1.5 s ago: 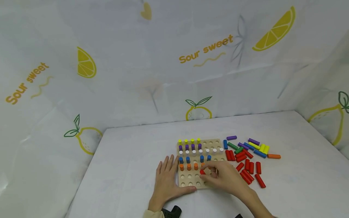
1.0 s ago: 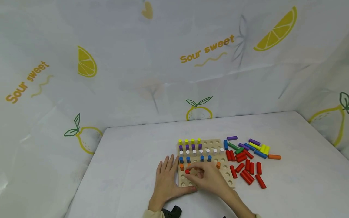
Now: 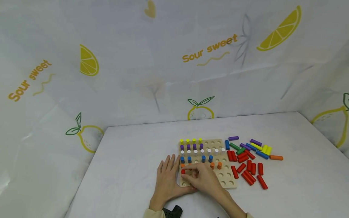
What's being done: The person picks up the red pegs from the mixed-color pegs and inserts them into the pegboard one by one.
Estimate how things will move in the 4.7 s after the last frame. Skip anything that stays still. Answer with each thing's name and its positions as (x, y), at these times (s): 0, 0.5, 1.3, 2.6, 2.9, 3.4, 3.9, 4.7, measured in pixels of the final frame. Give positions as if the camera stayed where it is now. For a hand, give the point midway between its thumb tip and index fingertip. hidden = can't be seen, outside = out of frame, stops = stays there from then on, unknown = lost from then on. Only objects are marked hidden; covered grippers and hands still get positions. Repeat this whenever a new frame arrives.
right hand: (185, 174) (185, 175) (201, 167) (236, 168) (238, 170) (239, 170) stops

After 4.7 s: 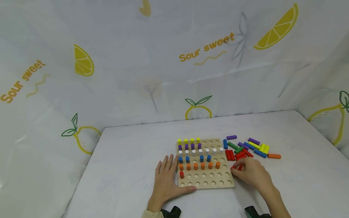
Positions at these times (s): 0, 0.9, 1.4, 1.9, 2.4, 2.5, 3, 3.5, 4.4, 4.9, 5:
red wooden peg: (234, 171) (229, 160) (219, 162) (200, 166) (190, 171) (189, 171) (189, 173) stops
right hand: (237, 172) (233, 165) (222, 165) (203, 169) (193, 173) (192, 174) (192, 175) (192, 177) (204, 162) (225, 147) (227, 147)

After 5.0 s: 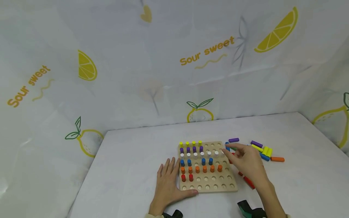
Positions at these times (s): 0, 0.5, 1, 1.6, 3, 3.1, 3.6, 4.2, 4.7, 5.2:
red wooden peg: (229, 157) (229, 157) (229, 157) (230, 157) (230, 156) (229, 155) (228, 154) (222, 153) (211, 158) (202, 166)
right hand: (229, 150) (233, 152) (234, 155) (235, 158) (235, 157) (235, 157) (233, 156) (225, 155) (214, 161) (204, 169)

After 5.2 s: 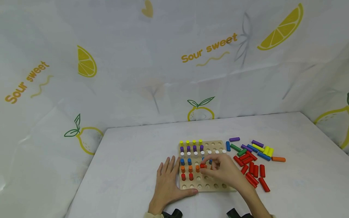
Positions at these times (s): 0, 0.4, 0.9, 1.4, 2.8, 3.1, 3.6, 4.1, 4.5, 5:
red wooden peg: (203, 166) (198, 171) (197, 173) (197, 174) stops
right hand: (204, 169) (201, 173) (200, 177) (199, 177) (201, 177) (202, 178) (201, 178) (201, 179) (202, 177) (213, 166)

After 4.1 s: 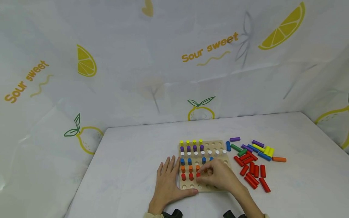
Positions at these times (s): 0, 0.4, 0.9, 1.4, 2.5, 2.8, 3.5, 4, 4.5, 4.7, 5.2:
red wooden peg: (238, 161) (238, 161) (238, 161) (238, 161) (238, 159) (237, 159) (236, 158) (234, 156) (230, 155) (228, 155) (219, 160)
right hand: (201, 179) (203, 177) (214, 166) (229, 159) (240, 161) (241, 162) (240, 162) (237, 160) (232, 158) (231, 158) (222, 163)

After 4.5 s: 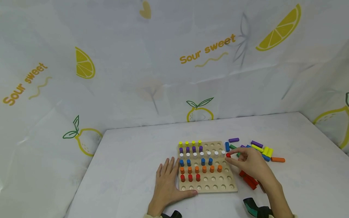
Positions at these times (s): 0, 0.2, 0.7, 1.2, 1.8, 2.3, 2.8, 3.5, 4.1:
red wooden peg: (228, 156) (227, 156) (218, 161) (207, 169) (204, 175) stops
right hand: (231, 159) (229, 159) (221, 164) (210, 172) (207, 178) (207, 177) (207, 178) stops

